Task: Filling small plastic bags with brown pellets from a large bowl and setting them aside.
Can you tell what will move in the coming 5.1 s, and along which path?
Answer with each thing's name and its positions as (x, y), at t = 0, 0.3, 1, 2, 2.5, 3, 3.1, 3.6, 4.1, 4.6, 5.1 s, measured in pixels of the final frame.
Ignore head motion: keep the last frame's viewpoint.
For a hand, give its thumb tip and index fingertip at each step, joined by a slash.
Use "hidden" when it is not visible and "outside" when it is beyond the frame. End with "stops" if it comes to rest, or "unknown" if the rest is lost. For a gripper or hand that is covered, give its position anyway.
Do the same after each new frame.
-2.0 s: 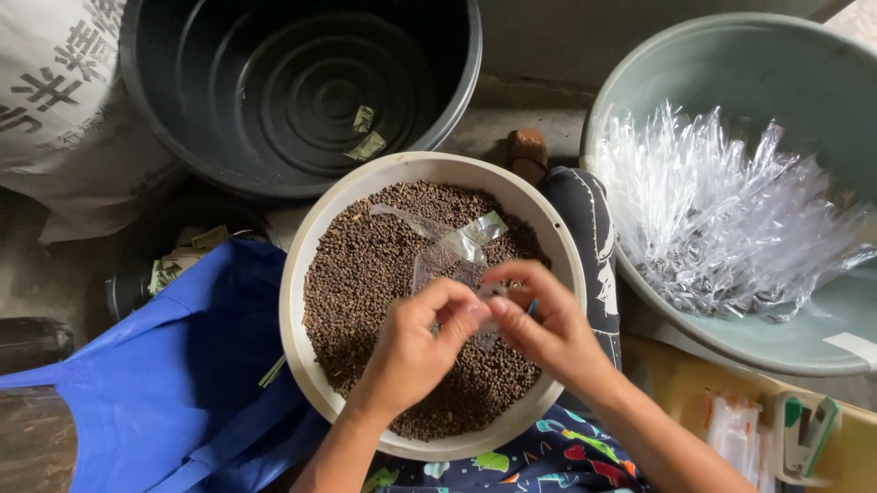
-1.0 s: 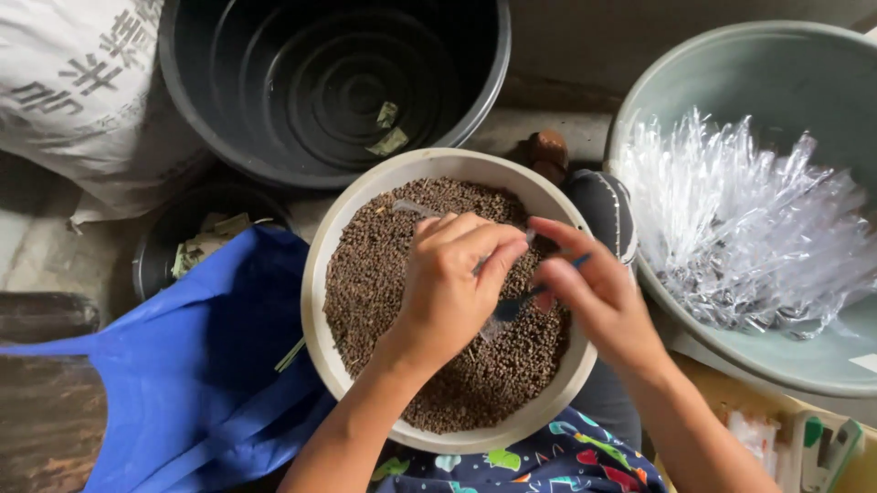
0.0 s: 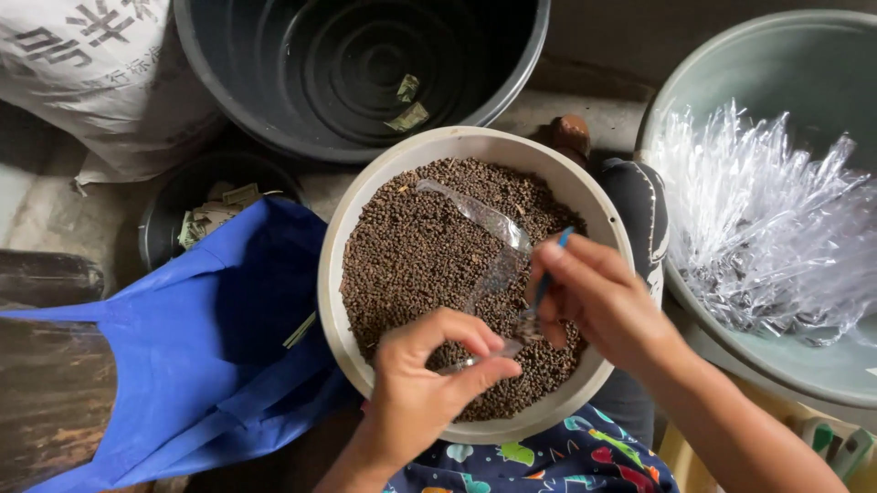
small blue plastic spoon: (544, 283) (612, 264) (576, 303) (560, 260) (569, 294) (658, 293) (704, 259) (670, 299) (629, 347) (579, 406) (587, 355)
narrow clear plastic bag: (486, 356) (515, 346) (506, 273) (522, 291) (514, 274) (537, 233) (604, 234) (595, 194) hidden hidden hidden
left hand: (513, 375)/(491, 359) (541, 332)/(518, 300) (527, 282)/(515, 219) (516, 292)/(530, 278) (487, 249)/(487, 250) (371, 235)/(358, 221) (297, 231)/(285, 217) (214, 310)/(191, 286) (260, 273)/(241, 247) (439, 415)/(432, 338) (476, 385)/(459, 277)
right hand: (552, 249)/(535, 281) (637, 259)/(606, 253) (518, 331)/(522, 269) (524, 267)/(551, 255) (545, 304)/(543, 313) (636, 278)/(644, 283) (679, 251)/(684, 241) (567, 230)/(583, 205) (608, 247)/(624, 217) (570, 399)/(557, 381) (506, 290)/(482, 266)

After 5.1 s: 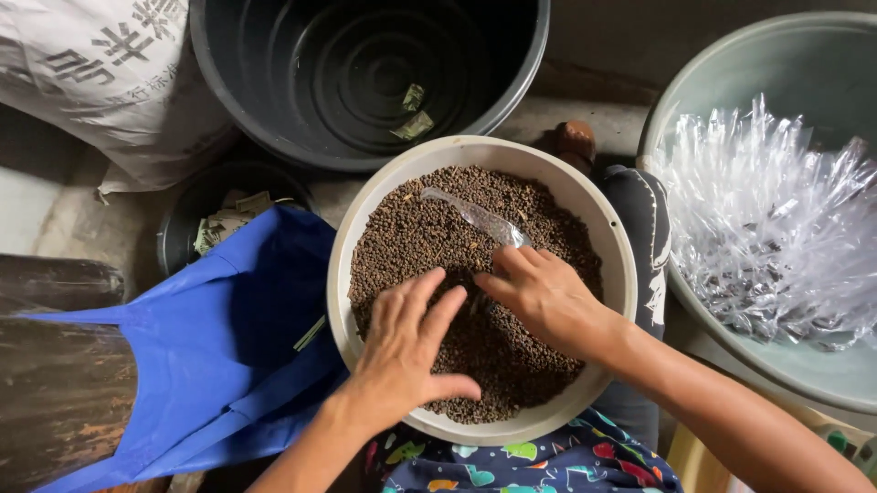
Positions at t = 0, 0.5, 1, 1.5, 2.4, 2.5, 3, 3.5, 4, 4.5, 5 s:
small blue plastic spoon: (589, 360) (594, 311) (600, 263) (544, 281) (551, 279) (586, 264) (564, 271) (546, 277) (532, 266) (485, 268) (547, 253)
narrow clear plastic bag: (486, 223) (531, 236) (529, 250) (523, 272) (510, 325) (518, 315) (497, 268) (486, 291) (497, 266) (429, 365) (500, 334)
left hand: (481, 394)/(459, 287) (529, 378)/(520, 358) (561, 284)/(535, 219) (540, 261)/(544, 245) (548, 347)/(520, 301) (543, 336)/(518, 297) (495, 268)/(501, 237) (495, 267)/(491, 257) (520, 294)/(500, 234) (413, 425)/(382, 411) (519, 353)/(498, 339)
right hand: (506, 298)/(481, 275) (593, 246)/(601, 241) (555, 256)/(563, 251) (532, 277)/(516, 216) (550, 262)/(542, 276) (595, 252)/(576, 268) (521, 260)/(492, 267) (571, 243)/(539, 246) (517, 283)/(499, 270) (490, 263)/(485, 266) (555, 213)/(539, 248)

